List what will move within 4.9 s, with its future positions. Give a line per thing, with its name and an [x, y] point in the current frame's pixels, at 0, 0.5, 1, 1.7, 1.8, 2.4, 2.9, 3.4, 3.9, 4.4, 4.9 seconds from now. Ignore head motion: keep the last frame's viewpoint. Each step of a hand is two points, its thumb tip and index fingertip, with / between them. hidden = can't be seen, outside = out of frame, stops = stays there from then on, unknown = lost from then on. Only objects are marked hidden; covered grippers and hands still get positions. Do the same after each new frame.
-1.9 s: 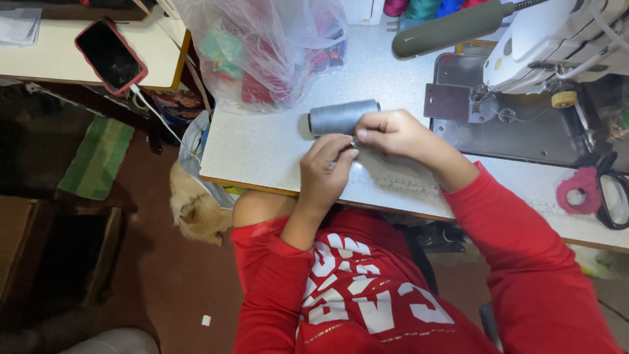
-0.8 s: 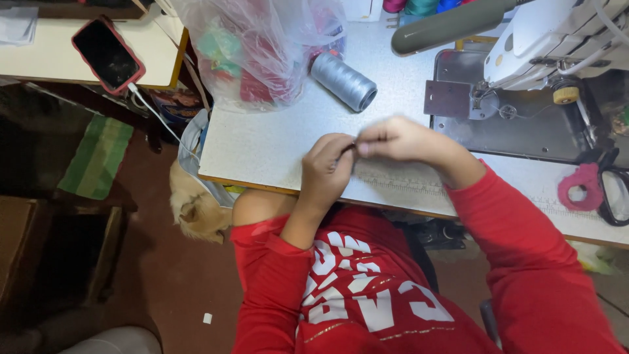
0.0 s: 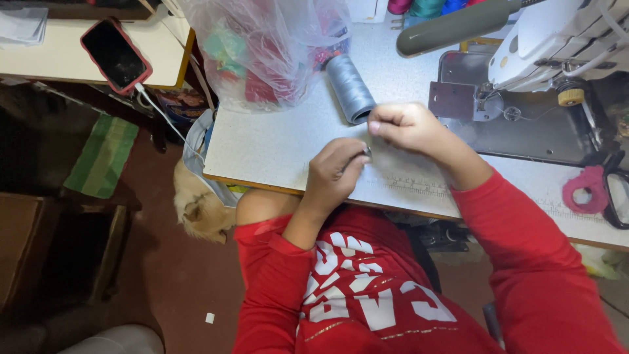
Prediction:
grey-blue thread spool: [349, 88] [345, 91] [345, 91] [354, 91] [358, 95] [350, 90] [369, 69] [362, 49] stops
small metal bobbin: [367, 151] [371, 156] [359, 147] [348, 142] [346, 140] [352, 141] [343, 138] [344, 142] [351, 143] [360, 150] [364, 150]
left hand: [364, 152]/[364, 145] [370, 158]/[369, 148] [361, 152]/[358, 143] [350, 147]/[345, 139] [349, 145]/[344, 137] [353, 146]/[348, 139] [348, 145]/[341, 137] [352, 149]/[345, 141] [351, 148]/[350, 141] [361, 152]/[362, 145] [364, 153]/[361, 146]
right hand: [369, 136]/[364, 137] [371, 130]/[369, 133] [366, 145]/[363, 145] [373, 159]/[370, 162] [371, 150]/[371, 153] [365, 150]/[368, 150] [361, 150]/[364, 154] [363, 156]/[360, 161] [364, 163]/[361, 166] [366, 149]/[364, 150] [368, 140]/[365, 143]

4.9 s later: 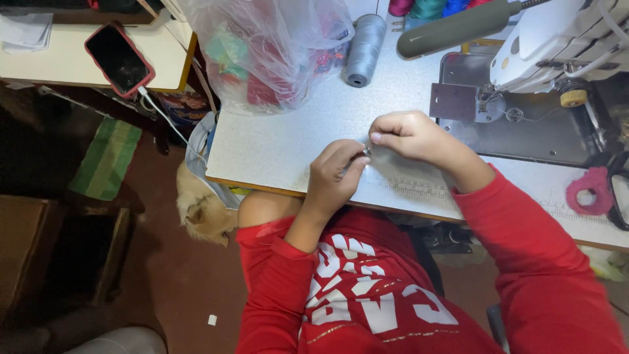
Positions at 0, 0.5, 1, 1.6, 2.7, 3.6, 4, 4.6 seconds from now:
left hand: [366, 155]/[363, 147] [357, 150]/[354, 143] [359, 151]/[356, 144] [362, 152]/[358, 144] [367, 155]/[362, 151] [351, 155]/[358, 151] [348, 156]/[355, 151] [368, 162]/[370, 165]
right hand: [370, 141]/[367, 144] [369, 150]/[368, 152] [370, 151]/[367, 152] [372, 162]/[370, 164] [375, 154]/[367, 152] [363, 149]/[365, 146] [370, 122]/[371, 130] [379, 116]/[382, 123]

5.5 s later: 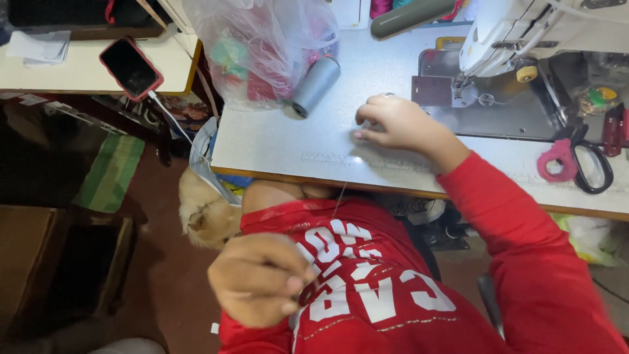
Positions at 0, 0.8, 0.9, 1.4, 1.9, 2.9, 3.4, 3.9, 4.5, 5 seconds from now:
grey-blue thread spool: [316, 87] [343, 51] [343, 51] [343, 51] [343, 51] [343, 51] [343, 51] [343, 51] [343, 51] [347, 62]
small metal bobbin: hidden [269, 226] [291, 199] [334, 183] [329, 178] [347, 195] [375, 207] [355, 189] [353, 178] [360, 220]
left hand: [297, 303]/[299, 289] [275, 234]/[266, 217] [295, 209]/[286, 193] [338, 190]/[332, 177] [335, 186]/[330, 177] [356, 209]/[355, 198] [372, 215]/[372, 205] [359, 198]/[356, 188] [356, 183]/[353, 174] [363, 228]/[361, 213]
right hand: [355, 134]/[363, 124] [402, 44]/[399, 41] [424, 69]/[410, 50] [342, 167]/[323, 146] [355, 207]/[354, 210] [373, 220]/[363, 226] [374, 187]/[364, 187] [368, 198]/[370, 204] [367, 193]/[367, 195] [361, 158]/[362, 163]

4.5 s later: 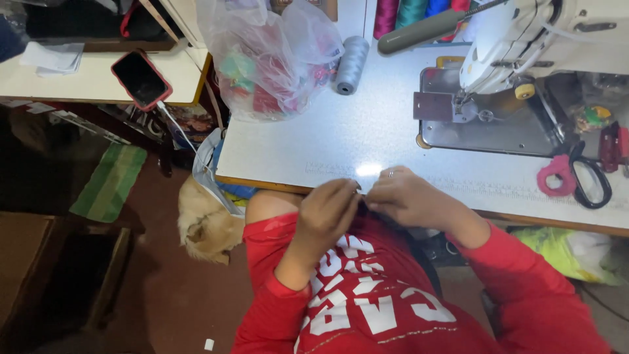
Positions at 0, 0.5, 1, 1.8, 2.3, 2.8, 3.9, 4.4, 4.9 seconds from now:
grey-blue thread spool: [350, 65] [353, 79] [336, 79] [383, 77] [406, 56] [374, 48] [369, 96] stops
small metal bobbin: [358, 189] [366, 230] [306, 353] hidden hidden [91, 328] [323, 236] [377, 308] [381, 310]
left hand: [360, 194]/[358, 185] [368, 238]/[366, 223] outside/[306, 344] unknown
right hand: [370, 205]/[371, 207] [365, 170]/[366, 176] [352, 100]/[338, 67] [399, 84]/[385, 57] [420, 63]/[419, 24] [356, 65]/[380, 27] [350, 255]/[342, 264] [384, 281]/[372, 282] [415, 312]/[397, 318]

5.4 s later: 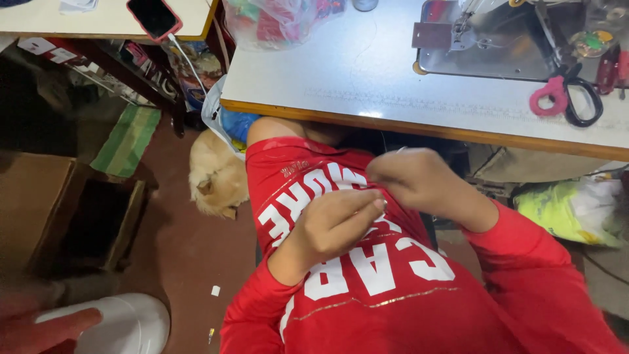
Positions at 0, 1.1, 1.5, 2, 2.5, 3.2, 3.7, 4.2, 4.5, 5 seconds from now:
small metal bobbin: [382, 201] [380, 200] [378, 198] [370, 189] [377, 189] [357, 152] [370, 123] [362, 78] [358, 51] [360, 13]
left hand: [376, 202]/[380, 198] [377, 207]/[381, 202] [376, 207]/[380, 201] [372, 201]/[375, 195] [379, 198]/[380, 195] [360, 165]/[362, 154] [371, 132]/[373, 121] [361, 87]/[362, 73] [358, 56]/[358, 44] [360, 22]/[359, 12]
right hand: [383, 191]/[376, 191] [386, 203]/[378, 201] [384, 206]/[379, 204] [393, 220]/[384, 224] [387, 201]/[384, 206] [379, 180]/[374, 177] [373, 111]/[377, 117] [365, 77]/[366, 79] [361, 45]/[370, 52] [366, 21]/[377, 23]

